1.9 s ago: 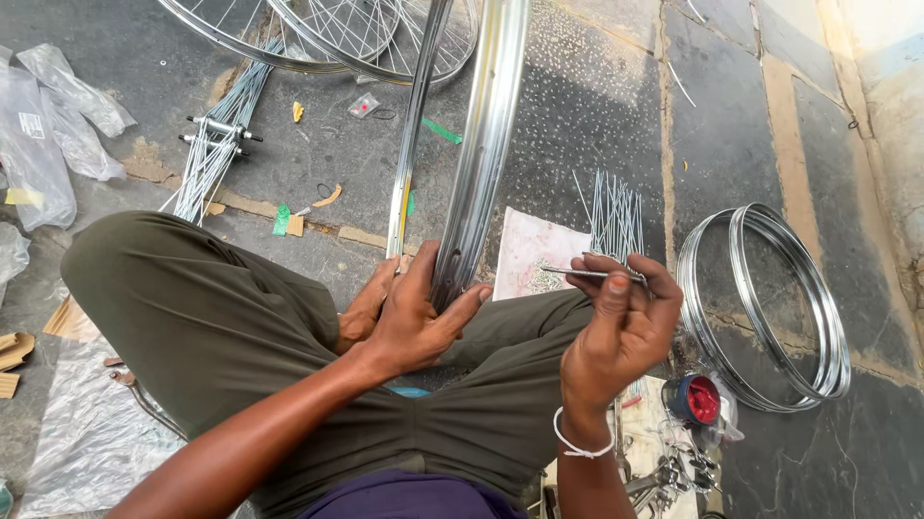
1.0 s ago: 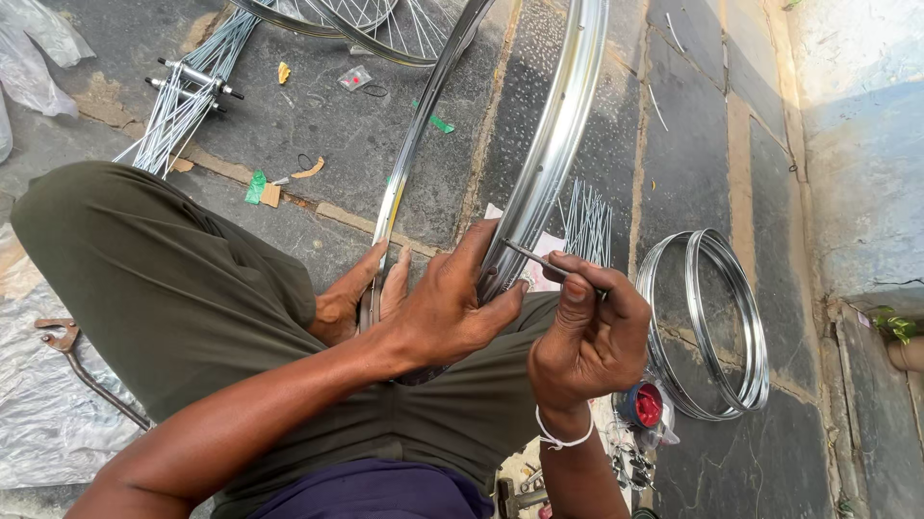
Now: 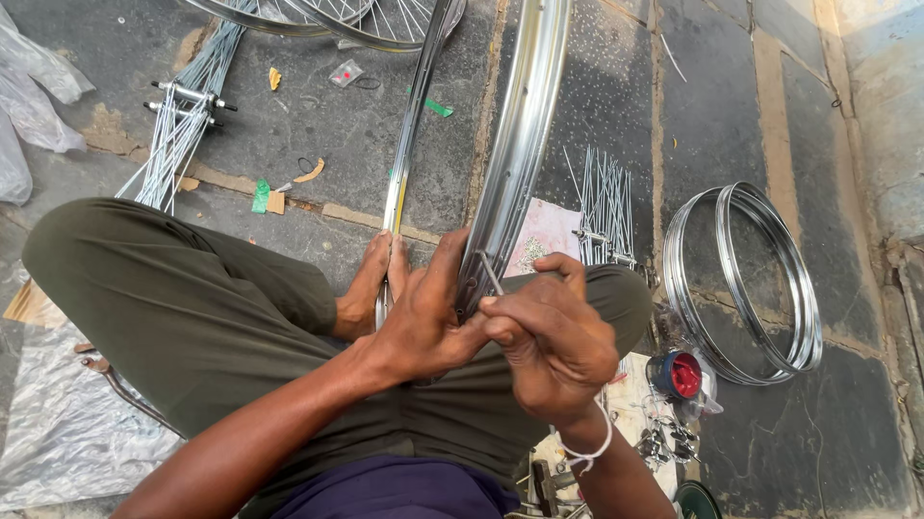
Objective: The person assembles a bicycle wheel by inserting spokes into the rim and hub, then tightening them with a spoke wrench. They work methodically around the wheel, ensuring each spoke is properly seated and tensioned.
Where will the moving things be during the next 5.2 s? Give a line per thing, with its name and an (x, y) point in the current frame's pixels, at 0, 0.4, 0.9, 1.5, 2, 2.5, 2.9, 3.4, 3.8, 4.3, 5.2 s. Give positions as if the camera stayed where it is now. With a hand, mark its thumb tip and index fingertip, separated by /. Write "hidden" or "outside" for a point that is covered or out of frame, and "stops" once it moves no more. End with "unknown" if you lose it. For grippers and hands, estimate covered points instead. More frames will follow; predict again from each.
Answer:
chrome bicycle rim: (514, 173) (503, 177) (520, 176) (532, 163) (543, 176) (514, 186) (516, 184) (515, 176) (514, 172) (524, 167) (550, 151)
long steel nail tool: (498, 288) (667, 310) (543, 280) (523, 280) (525, 275) (488, 303) (492, 298) (489, 274) (528, 313) (583, 240) (529, 277)
left hand: (513, 302)/(489, 223) (496, 300)/(473, 224) (512, 284)/(485, 221) (522, 294)/(501, 230) (522, 300)/(504, 230) (524, 301)/(501, 225) (513, 300)/(489, 224) (501, 299)/(482, 226) (509, 273)/(485, 204) (532, 251)/(500, 204) (538, 276)/(520, 228)
right hand: (509, 284)/(508, 274) (680, 370)/(700, 332) (584, 311)/(573, 292) (527, 281)/(538, 264) (531, 291)/(529, 286) (487, 305)/(497, 291) (479, 317)/(486, 302) (482, 293)/(499, 277) (518, 280)/(522, 260) (612, 250)/(598, 237) (553, 253)/(557, 247)

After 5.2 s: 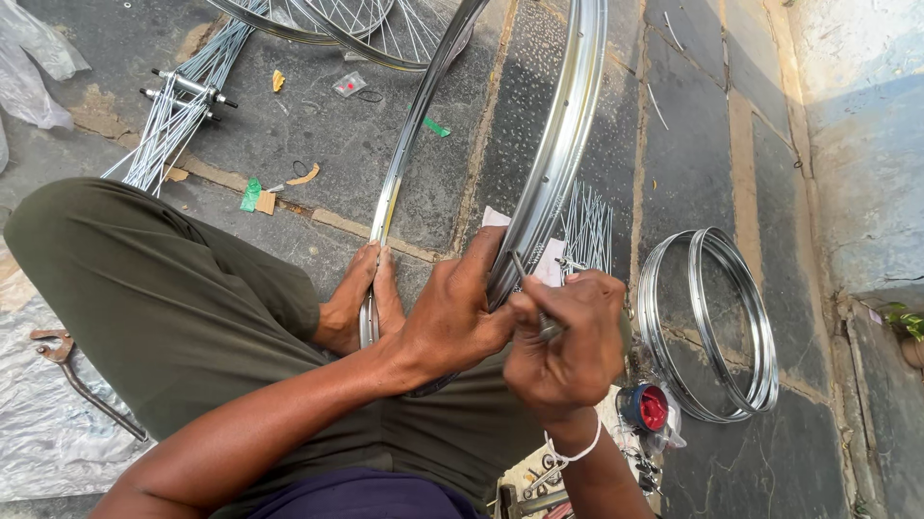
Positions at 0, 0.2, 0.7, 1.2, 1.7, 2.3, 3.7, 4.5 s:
chrome bicycle rim: (552, 176) (551, 178) (546, 183) (556, 174) (540, 173) (536, 188) (523, 175) (549, 171)
long steel nail tool: (530, 290) (526, 291) (530, 292) (525, 290) (549, 241) (547, 249) (724, 259) (557, 237)
left hand: (532, 291)/(518, 244) (531, 290)/(515, 232) (525, 290)/(506, 245) (525, 291)/(505, 240) (527, 288)/(504, 233) (529, 292)/(509, 242) (548, 224)/(511, 176) (525, 289)/(513, 232)
right hand: (554, 269)/(556, 264) (544, 267)/(555, 273) (532, 279)/(544, 276) (540, 266)/(535, 259) (541, 263)/(541, 263) (547, 251)/(554, 248) (757, 267)/(751, 252) (545, 239)/(559, 245)

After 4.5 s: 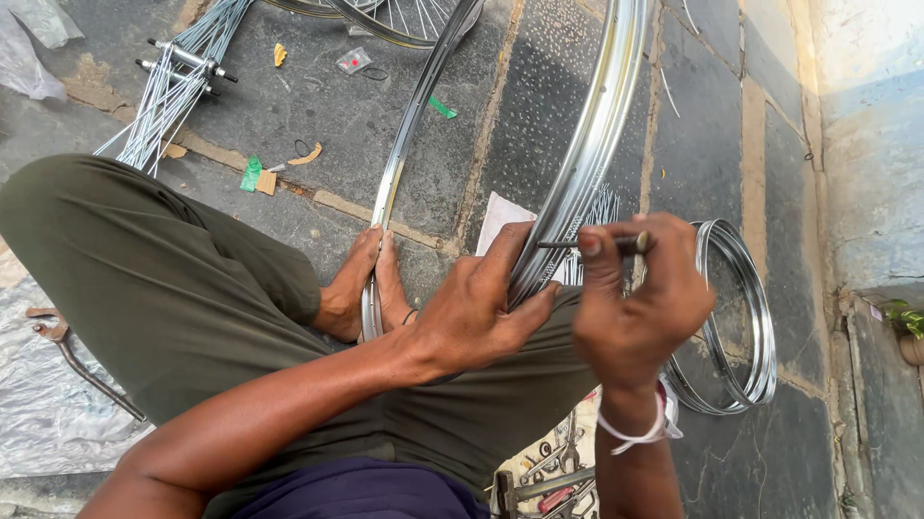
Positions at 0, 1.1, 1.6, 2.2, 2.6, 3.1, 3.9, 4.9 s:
chrome bicycle rim: (582, 170) (558, 179) (559, 184) (570, 173) (559, 171) (561, 179) (551, 173) (557, 181)
long steel nail tool: (589, 244) (564, 227) (778, 307) (588, 253) (545, 256) (564, 239) (624, 247) (530, 250)
left hand: (548, 292)/(539, 232) (539, 288)/(533, 215) (567, 241)/(539, 180) (552, 277)/(534, 205) (543, 281)/(536, 210) (536, 284)/(529, 216) (548, 257)/(525, 188) (539, 282)/(532, 194)
right hand: (577, 244)/(591, 253) (554, 242)/(558, 242) (787, 284)/(780, 271) (598, 248)/(607, 250) (539, 246)/(561, 244) (557, 238)/(572, 238) (650, 259)/(649, 256) (540, 245)/(551, 245)

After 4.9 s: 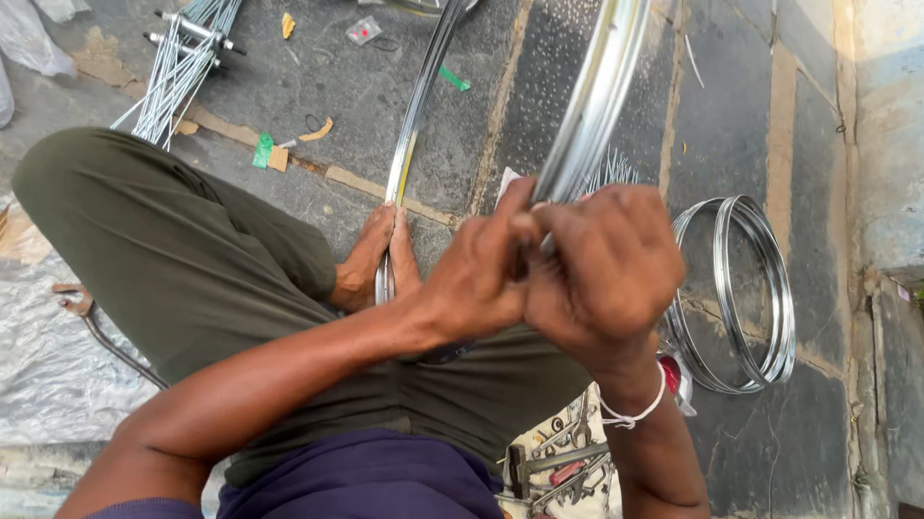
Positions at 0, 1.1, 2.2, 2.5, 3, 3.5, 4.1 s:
chrome bicycle rim: (573, 156) (571, 149) (571, 139) (556, 156) (556, 165) (566, 161) (566, 161)
long steel nail tool: (543, 231) (645, 246) (600, 199) (587, 211) (588, 212) (568, 214) (735, 272)
left hand: (553, 263)/(546, 169) (560, 249)/(541, 169) (555, 263)/(538, 173) (547, 259)/(528, 170) (551, 256)/(534, 168) (542, 268)/(522, 182) (569, 241)/(555, 146)
right hand: (554, 225)/(566, 225) (695, 254)/(683, 250) (617, 211)/(622, 215) (611, 204)/(617, 201) (599, 194)/(601, 189) (563, 202)/(574, 205) (797, 314)/(787, 264)

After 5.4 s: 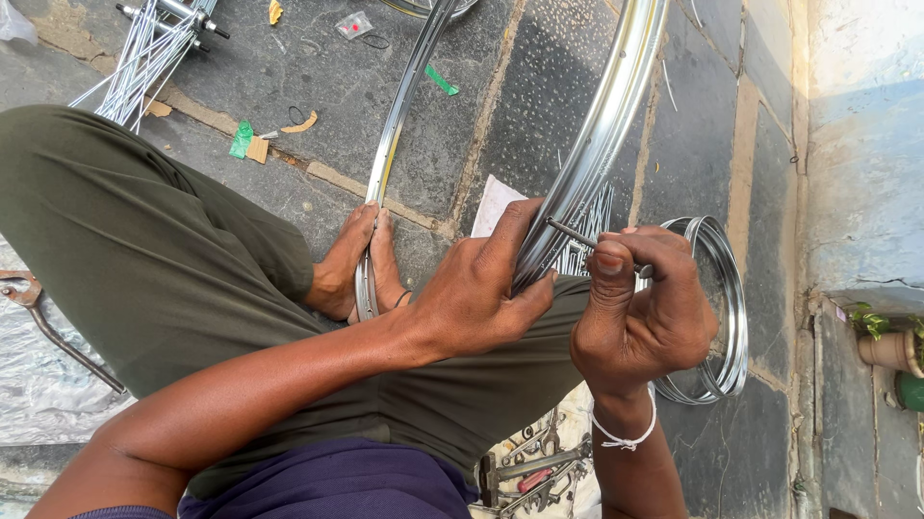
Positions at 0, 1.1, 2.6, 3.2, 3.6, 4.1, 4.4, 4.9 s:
chrome bicycle rim: (589, 159) (577, 171) (583, 173) (581, 165) (594, 170) (570, 177) (568, 172) (555, 186)
long steel nail tool: (595, 245) (554, 250) (637, 255) (582, 230) (610, 217) (574, 234) (585, 228) (573, 321)
left hand: (544, 280)/(542, 197) (555, 282)/(555, 193) (570, 256)/(554, 190) (571, 252)/(555, 178) (567, 255)/(561, 178) (566, 254)/(559, 184) (565, 250)/(551, 177) (518, 309)/(490, 268)
right hand: (612, 238)/(618, 241) (566, 231)/(583, 231) (669, 277)/(669, 265) (585, 221)/(598, 223) (614, 216)/(611, 218) (572, 237)/(588, 230) (596, 235)/(603, 229) (599, 351)/(600, 335)

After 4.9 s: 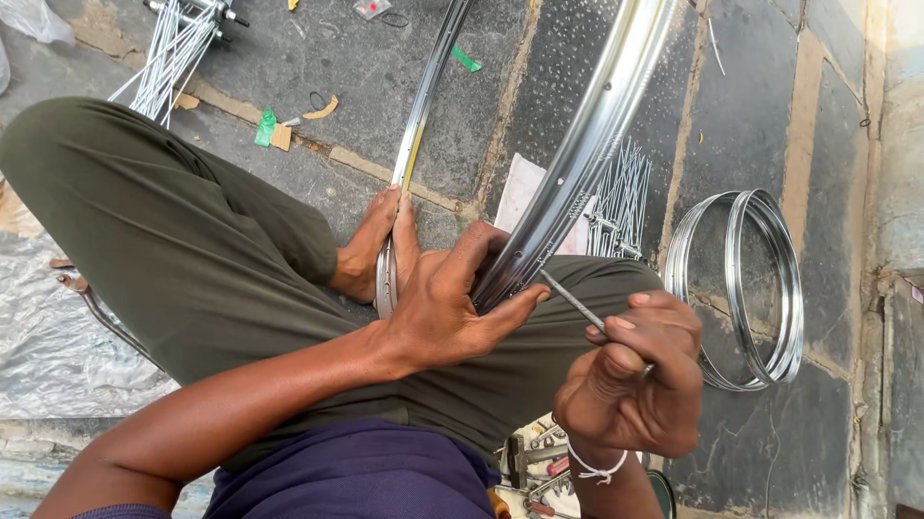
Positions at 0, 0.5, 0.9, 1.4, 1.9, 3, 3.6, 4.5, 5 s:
chrome bicycle rim: (577, 166) (584, 157) (603, 150) (601, 148) (599, 142) (608, 116) (598, 138) (608, 143) (612, 141)
long steel nail tool: (592, 317) (542, 303) (522, 290) (562, 360) (656, 246) (546, 256) (577, 226) (830, 237) (657, 226)
left hand: (536, 300)/(506, 256) (527, 295)/(515, 232) (535, 308)/(516, 227) (569, 266)/(549, 170) (587, 225)/(566, 169) (573, 262)/(554, 161) (561, 253)/(558, 166) (628, 164)/(607, 58) (594, 233)/(572, 171)
right hand: (620, 352)/(623, 332) (557, 326)/(564, 320) (536, 307)/(535, 293) (546, 327)/(551, 317) (695, 269)/(696, 247) (564, 196)/(577, 191) (582, 210)/(591, 216) (837, 252)/(836, 238) (703, 236)/(703, 235)

